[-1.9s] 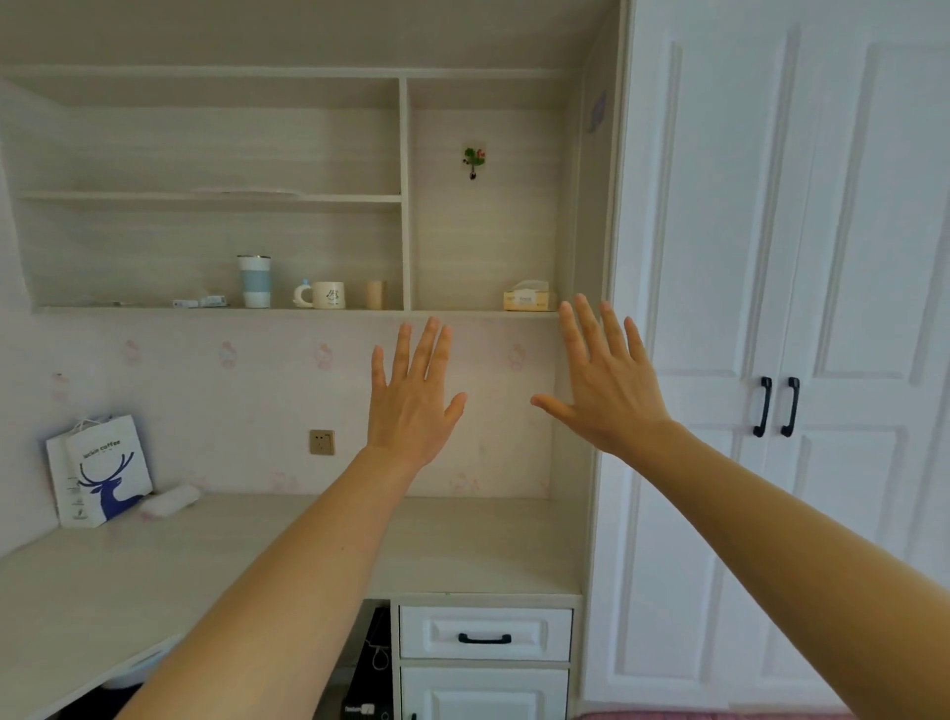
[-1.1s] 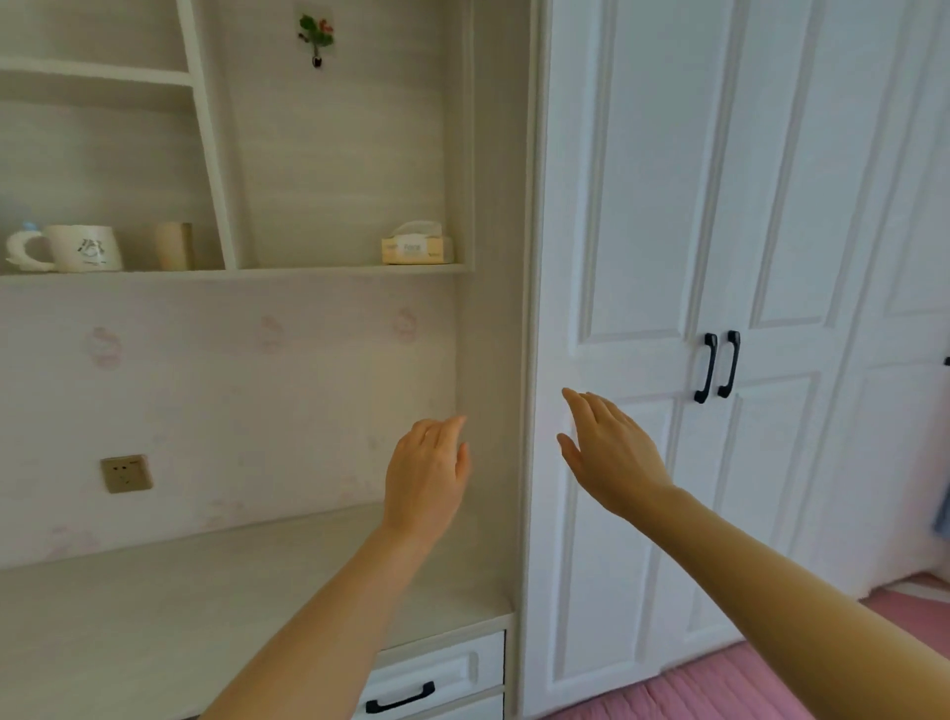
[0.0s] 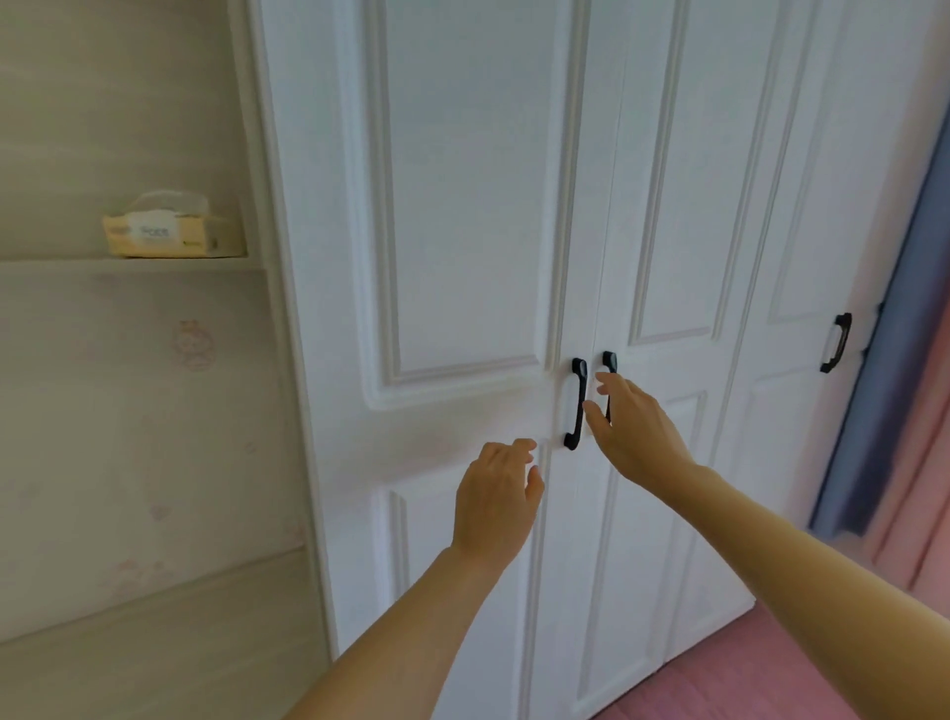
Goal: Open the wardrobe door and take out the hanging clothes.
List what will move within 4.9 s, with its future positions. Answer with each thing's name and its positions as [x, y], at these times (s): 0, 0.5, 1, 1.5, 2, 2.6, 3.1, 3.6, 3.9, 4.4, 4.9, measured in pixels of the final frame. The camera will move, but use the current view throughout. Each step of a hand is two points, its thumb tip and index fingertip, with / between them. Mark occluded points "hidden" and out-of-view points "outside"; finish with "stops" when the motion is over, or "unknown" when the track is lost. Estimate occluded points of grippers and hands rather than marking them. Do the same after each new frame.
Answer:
white wardrobe door with black handle: [453, 379] [453, 379] [456, 377] [474, 388] [493, 432] [368, 615] [348, 585] [268, 553] [277, 550] [261, 578] [196, 383]
left hand: [535, 467]/[534, 446] [583, 410]/[572, 383] [590, 405]/[577, 383] [620, 437]/[611, 410] [668, 535]/[667, 501] outside outside outside outside outside [506, 628]/[471, 563]
right hand: [589, 400]/[598, 374] [588, 335]/[595, 315] [587, 315]/[600, 296] [626, 336]/[652, 296] [688, 391]/[732, 343] [667, 673]/[728, 503] outside/[461, 599] outside/[176, 694] outside/[194, 683] outside/[493, 628] [561, 574]/[541, 513]

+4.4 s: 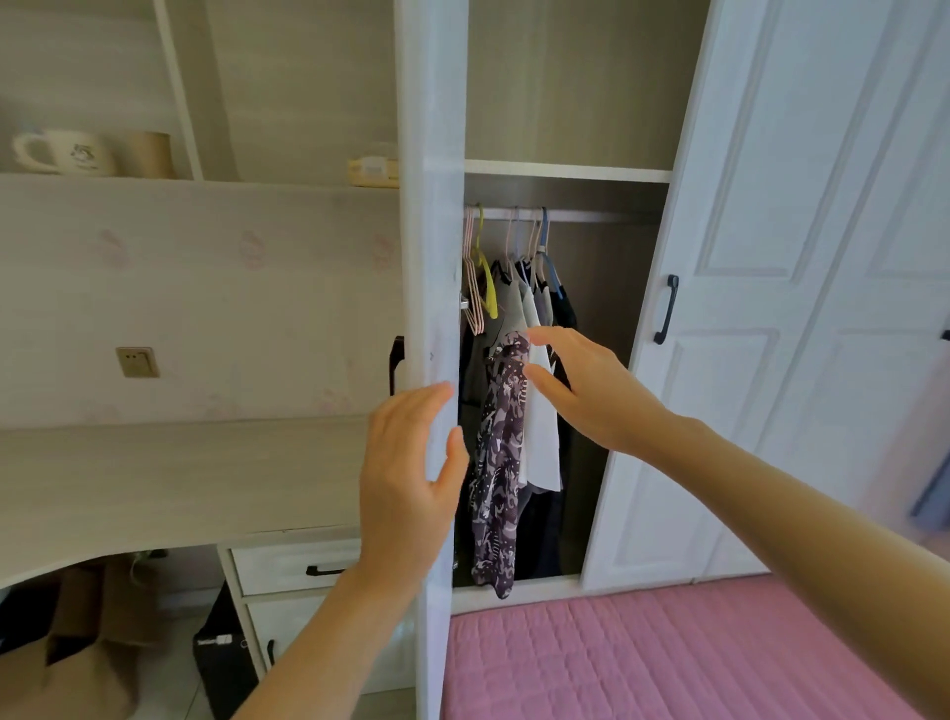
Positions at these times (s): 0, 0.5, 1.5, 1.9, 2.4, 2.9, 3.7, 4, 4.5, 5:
white wardrobe door with black handle: [433, 319] [403, 249] stops
camouflage jacket on pink hanger: [499, 445] [499, 445] [499, 445] [495, 417] [506, 399] [511, 429] [587, 536] [609, 611] outside outside
white T-shirt on blue hanger: [539, 416] [539, 416] [539, 416] [548, 391] [561, 374] [566, 407] [683, 514] [738, 587] outside outside
left hand: [449, 428]/[444, 389] [538, 372]/[526, 342] [523, 298]/[514, 299] [517, 283]/[515, 279] [520, 260]/[525, 249] [535, 292]/[535, 281] [591, 349]/[592, 347] [621, 410]/[622, 406] [681, 652]/[674, 604] outside
right hand: [523, 364]/[523, 329] [572, 356]/[572, 335] [524, 287]/[530, 280] [539, 286]/[532, 287] [546, 268]/[539, 265] [555, 292]/[547, 290] [644, 369]/[623, 373] [702, 417]/[673, 423] [826, 676]/[767, 655] unknown

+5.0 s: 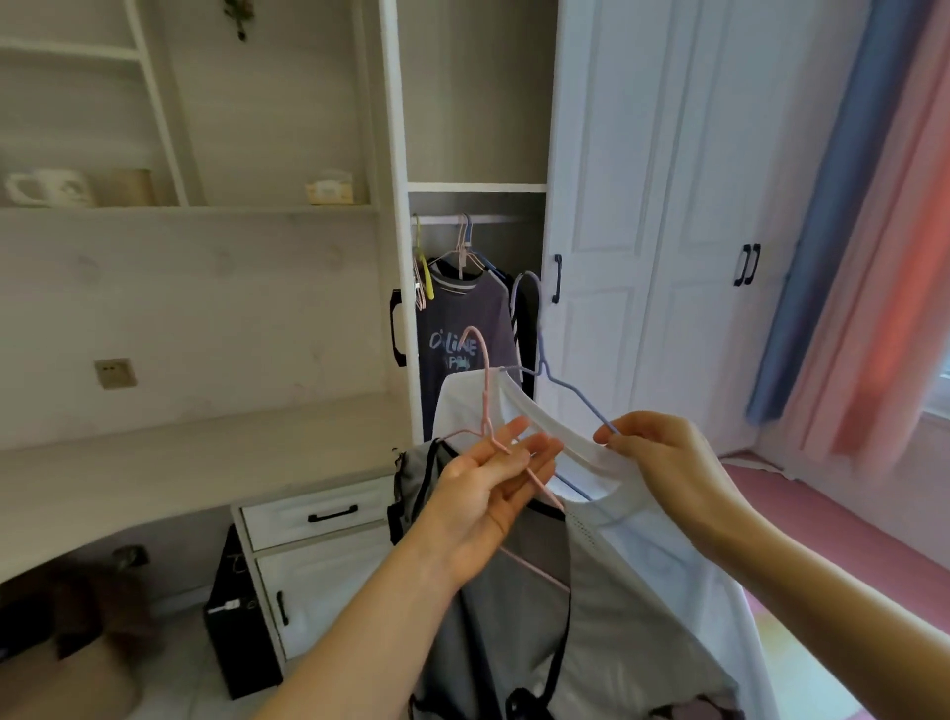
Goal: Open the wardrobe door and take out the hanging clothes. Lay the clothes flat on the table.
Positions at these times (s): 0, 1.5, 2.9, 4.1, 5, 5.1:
camouflage jacket on pink hanger: [549, 624] outside outside outside outside outside
white T-shirt on blue hanger: [653, 549] outside outside outside outside outside
left hand: [534, 455]/[542, 426] outside outside outside outside outside
right hand: [615, 439]/[593, 447] outside outside outside outside outside

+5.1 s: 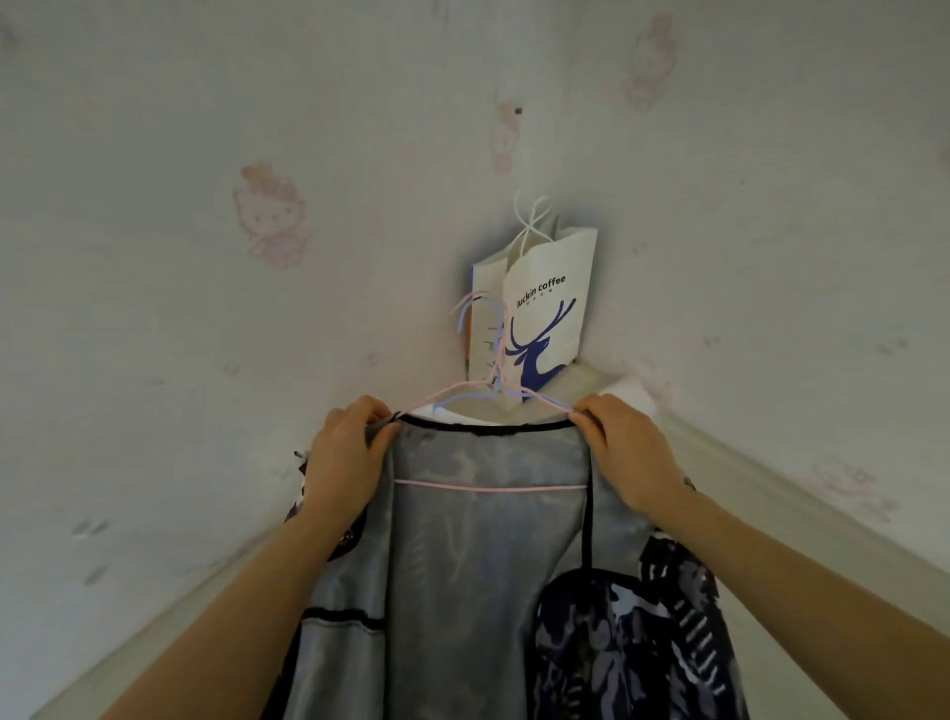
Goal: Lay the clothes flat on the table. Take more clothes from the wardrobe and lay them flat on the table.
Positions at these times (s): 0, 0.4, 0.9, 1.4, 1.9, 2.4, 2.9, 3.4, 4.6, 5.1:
camouflage jacket on pink hanger: [497, 594] [493, 576] [483, 570] [477, 591] [475, 614] [454, 707] outside outside hidden hidden
white T-shirt on blue hanger: [445, 417] [453, 450] [443, 432] [434, 444] [664, 541] [664, 541] [664, 541] [664, 541] hidden hidden
left hand: [392, 422]/[389, 421] [412, 444]/[408, 447] [409, 429]/[402, 431] [412, 445]/[402, 448] [425, 510]/[418, 483] [449, 712]/[447, 677] outside outside unknown
right hand: [574, 411]/[575, 422] [551, 439]/[551, 445] [534, 422]/[535, 427] [530, 431]/[536, 436] [533, 489]/[544, 457] [518, 708]/[537, 638] outside outside unknown

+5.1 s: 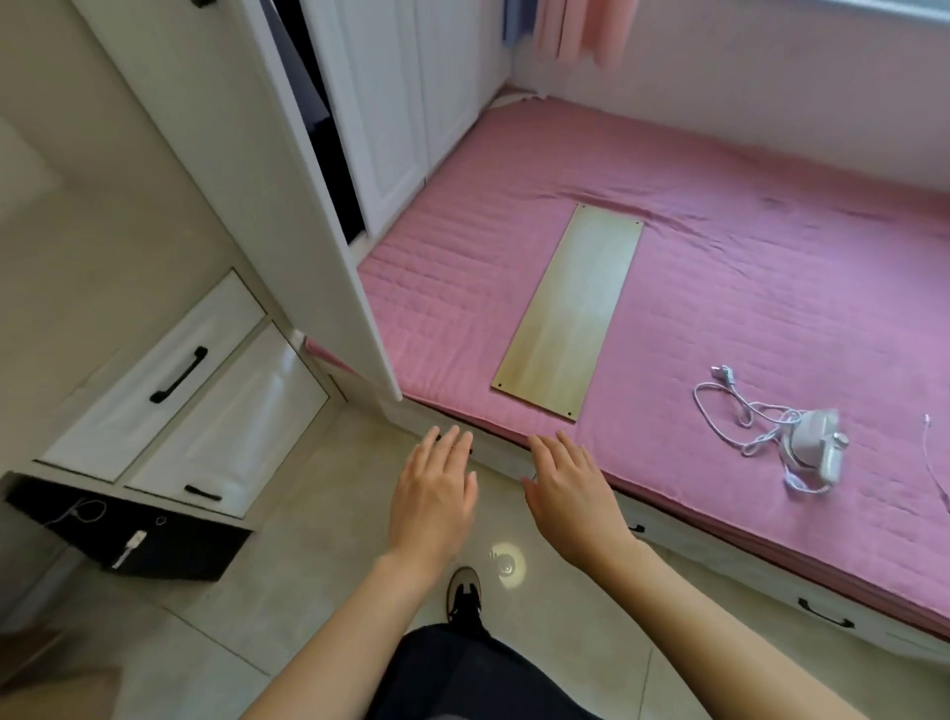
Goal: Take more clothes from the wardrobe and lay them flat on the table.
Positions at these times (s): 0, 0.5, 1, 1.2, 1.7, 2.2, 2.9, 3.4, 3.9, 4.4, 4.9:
gray lettered T-shirt on pink hanger: [301, 89] [301, 89] [301, 89] [301, 89] [301, 89] [301, 89] [301, 89] outside outside outside outside
white T-shirt with black stripes on pink hanger: hidden hidden outside outside outside outside outside [199, 8] outside outside [256, 8]
left hand: [470, 473]/[462, 433] [453, 315]/[446, 284] [420, 174]/[406, 155] [379, 123]/[361, 106] outside outside outside outside outside outside outside
right hand: [525, 480]/[535, 436] [496, 315]/[505, 284] [459, 175]/[460, 152] [428, 122]/[423, 100] outside outside outside outside outside outside outside

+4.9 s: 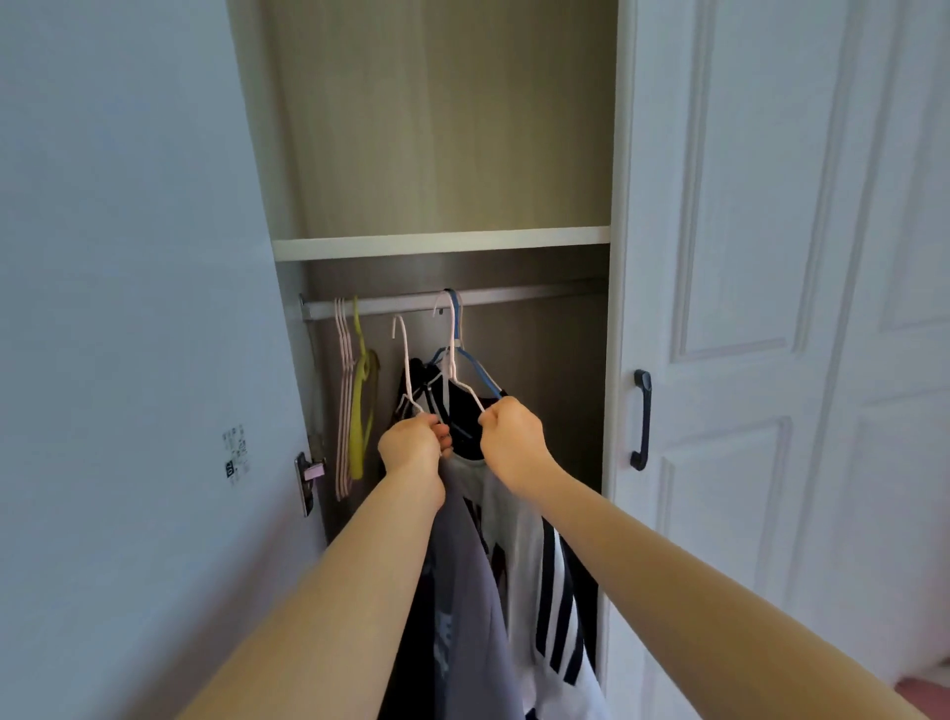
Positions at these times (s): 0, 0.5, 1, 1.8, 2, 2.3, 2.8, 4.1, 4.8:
gray lettered T-shirt on pink hanger: [463, 609] outside hidden hidden hidden hidden hidden hidden hidden
white T-shirt with black stripes on pink hanger: [531, 579] outside hidden hidden hidden hidden hidden hidden hidden
left hand: [432, 418]/[443, 423] [448, 598]/[474, 583] unknown
right hand: [493, 423]/[489, 426] [561, 597]/[543, 617] unknown

